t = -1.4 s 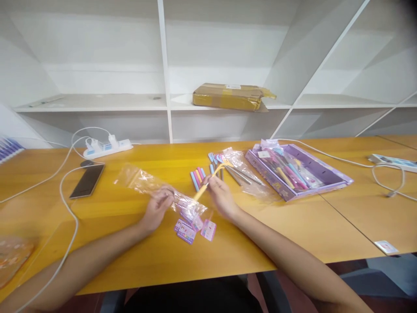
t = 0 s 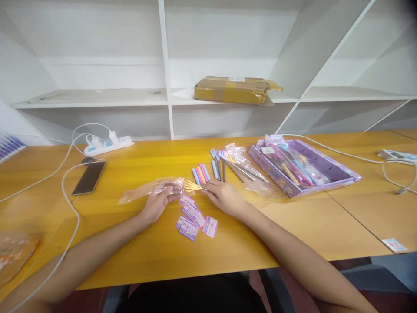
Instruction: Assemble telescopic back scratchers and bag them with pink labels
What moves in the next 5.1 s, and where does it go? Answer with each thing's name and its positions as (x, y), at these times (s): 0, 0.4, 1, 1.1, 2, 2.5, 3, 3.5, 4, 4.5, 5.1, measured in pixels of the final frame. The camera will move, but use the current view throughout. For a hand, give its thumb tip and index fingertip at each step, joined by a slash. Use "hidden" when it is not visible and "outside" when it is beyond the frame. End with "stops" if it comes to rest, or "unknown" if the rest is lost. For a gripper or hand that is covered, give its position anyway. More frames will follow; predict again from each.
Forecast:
yellow telescopic back scratcher: (203, 190) (200, 192) (200, 191) (200, 192) (198, 194) (196, 197) (182, 192) (178, 189) (173, 187) (172, 183) (172, 181)
clear plastic sleeve bag: (152, 190) (157, 189) (157, 189) (157, 190) (165, 183) (169, 185) (165, 184) (160, 182) (166, 179) (169, 180) (171, 180)
left hand: (173, 187)/(174, 186) (175, 188)/(178, 186) (175, 188)/(176, 188) (176, 189)/(177, 188) (179, 192)/(181, 190) (178, 189)/(179, 189) (175, 188)/(177, 189) (172, 185)/(174, 186) (190, 215)/(194, 212) (188, 209)/(189, 210) (186, 201)/(188, 198)
right hand: (203, 191)/(200, 191) (202, 194)/(198, 194) (202, 194)/(197, 194) (201, 195)/(196, 194) (198, 198)/(195, 197) (195, 201)/(195, 196) (196, 199)/(203, 209) (201, 207)/(198, 198) (187, 225)/(186, 199) (190, 216)/(186, 193) (195, 216)/(190, 214)

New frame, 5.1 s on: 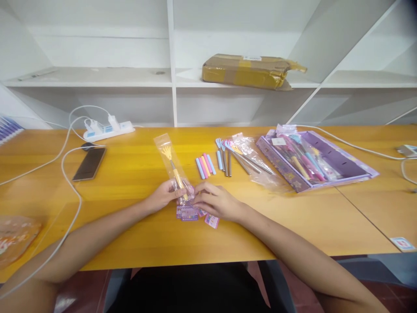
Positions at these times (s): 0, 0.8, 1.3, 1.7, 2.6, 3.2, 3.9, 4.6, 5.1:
yellow telescopic back scratcher: (174, 170) (175, 175) (175, 175) (175, 176) (180, 177) (180, 225) (182, 238) (186, 244) (185, 245)
clear plastic sleeve bag: (173, 169) (172, 171) (171, 171) (171, 171) (177, 171) (180, 227) (184, 239) (187, 241) (186, 242)
pink label card: hidden hidden hidden hidden hidden (194, 201) (189, 205) (191, 185) (191, 181)
left hand: (188, 191)/(190, 188) (191, 203)/(192, 191) (192, 201)/(192, 193) (192, 202)/(195, 194) (190, 202)/(194, 195) (177, 176)/(175, 182) (180, 179)/(186, 188) (187, 189)/(192, 181) (187, 187)/(189, 186)
right hand: (197, 206)/(193, 204) (194, 196)/(196, 196) (194, 196)/(197, 185) (191, 200)/(197, 201) (192, 196)/(200, 205) (193, 207)/(200, 204) (199, 200)/(190, 198) (200, 185)/(192, 183) (199, 183)/(197, 184)

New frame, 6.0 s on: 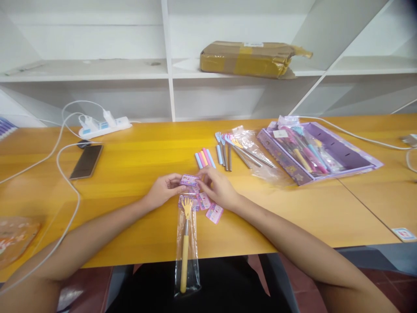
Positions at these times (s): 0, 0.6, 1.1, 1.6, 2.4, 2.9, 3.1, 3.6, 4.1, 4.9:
yellow telescopic back scratcher: (186, 242) (185, 242) (185, 242) (185, 242) (185, 243) (184, 243) (184, 242) (183, 241) (184, 243) (188, 214)
clear plastic sleeve bag: (186, 238) (185, 239) (186, 239) (186, 238) (186, 239) (185, 239) (185, 239) (184, 238) (184, 240) (189, 217)
pink label card: (189, 181) (189, 181) (188, 184) (189, 184) (188, 187) (186, 190) (186, 190) (185, 186) (186, 187) (173, 172)
left hand: (187, 189)/(189, 182) (187, 188)/(188, 182) (187, 189)/(188, 182) (187, 187)/(188, 181) (185, 184)/(187, 180) (182, 180)/(184, 182) (181, 179)/(184, 180) (187, 187)/(187, 184) (187, 187)/(187, 185) (180, 179)/(173, 173)
right hand: (199, 182)/(197, 179) (200, 182)/(196, 180) (198, 184)/(195, 181) (198, 184)/(194, 182) (197, 193)/(186, 183) (196, 196)/(183, 187) (197, 193)/(183, 185) (200, 194)/(186, 192) (202, 195)/(192, 197) (192, 214)/(189, 207)

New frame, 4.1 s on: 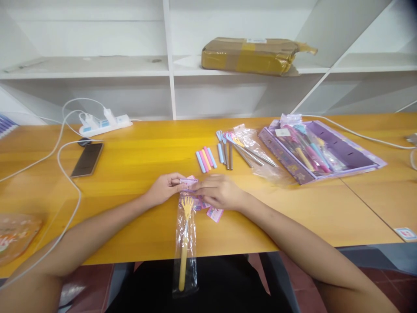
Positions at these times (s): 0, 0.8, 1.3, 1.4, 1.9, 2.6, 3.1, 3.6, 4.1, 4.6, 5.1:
yellow telescopic back scratcher: (185, 242) (189, 213) (248, 143) (281, 133) (304, 137) (305, 146) stops
clear plastic sleeve bag: (186, 238) (190, 215) (248, 142) (278, 129) (302, 136) (305, 146) stops
pink label card: (188, 185) (174, 171) (230, 110) (264, 101) (295, 120) (299, 120) stops
metal telescopic rod with blue claw: (239, 150) (239, 150) (239, 150) (239, 150) (239, 150) (243, 139) (203, 169) (208, 164) (211, 168) (220, 163) (221, 165)
light blue handle grip: (200, 162) (200, 162) (200, 162) (200, 162) (200, 162) (200, 162) (200, 162) (200, 159) (170, 179) (181, 181) (182, 186)
left hand: (188, 186)/(188, 184) (182, 177)/(174, 172) (179, 175)/(179, 173) (182, 179)/(180, 176) (183, 181)/(181, 178) (183, 182)/(183, 180) (183, 183)/(183, 180) (186, 186)/(186, 189) (175, 172)/(175, 183) (185, 182)/(190, 183) (187, 185)/(194, 178)
right hand: (203, 193)/(193, 195) (193, 212)/(191, 206) (253, 145)/(252, 149) (280, 136)/(278, 137) (308, 140)/(310, 132) (246, 146)/(245, 143) (200, 172)/(202, 165) (203, 168)/(206, 169) (202, 171)/(200, 182) (216, 158)/(211, 165) (215, 161)/(208, 170)

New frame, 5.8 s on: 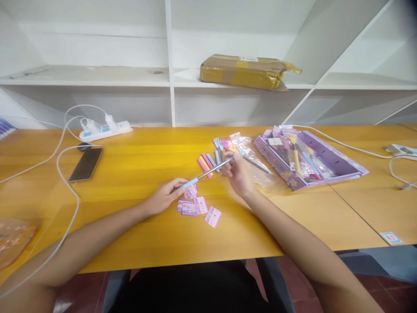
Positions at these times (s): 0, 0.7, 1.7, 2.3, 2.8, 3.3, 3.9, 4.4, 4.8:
metal telescopic rod with blue claw: (218, 166) (222, 169) (208, 177) (206, 173) (194, 199) (213, 188) (214, 192) (226, 188) (218, 182)
light blue handle grip: (186, 185) (191, 183) (189, 185) (184, 183) (173, 200) hidden hidden (117, 191) (142, 192)
left hand: (185, 189)/(190, 185) (184, 187)/(186, 194) (183, 188)/(179, 197) (178, 185)/(177, 194) (182, 202)/(183, 207) (133, 187)/(141, 187) (117, 195)/(124, 194) (120, 195)/(123, 189) (135, 194)/(143, 189)
right hand: (236, 151)/(223, 156) (253, 145)/(232, 159) (230, 163)/(208, 170) (216, 169)/(212, 162) (216, 194)/(210, 193) (279, 185)/(269, 181) (296, 188)/(286, 184) (320, 188)/(314, 186) (288, 174)/(285, 172)

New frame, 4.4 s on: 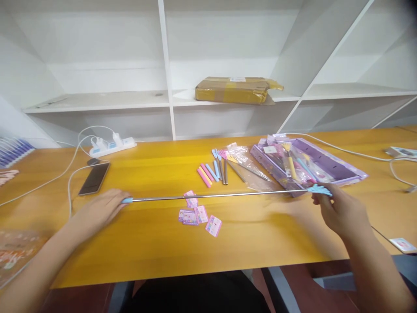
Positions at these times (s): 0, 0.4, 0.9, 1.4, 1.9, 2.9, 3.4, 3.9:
metal telescopic rod with blue claw: (220, 195) (214, 189) (192, 200) (192, 201) (214, 191) (216, 182) (190, 189) (191, 204)
light blue handle grip: (124, 201) (146, 202) (177, 202) hidden hidden (126, 190) (161, 189) hidden
left hand: (127, 205)/(129, 200) (140, 204)/(147, 199) (173, 205)/(172, 204) (176, 204)/(178, 202) (130, 197)/(134, 195) (120, 197)/(131, 191) (175, 194)/(180, 195) (179, 206)/(178, 206)
right hand: (318, 194)/(312, 192) (286, 181)/(283, 179) (217, 202)/(217, 202) (218, 199)/(212, 201) (308, 189)/(294, 186) (301, 179)/(295, 175) (207, 190)/(207, 193) (201, 208)/(207, 208)

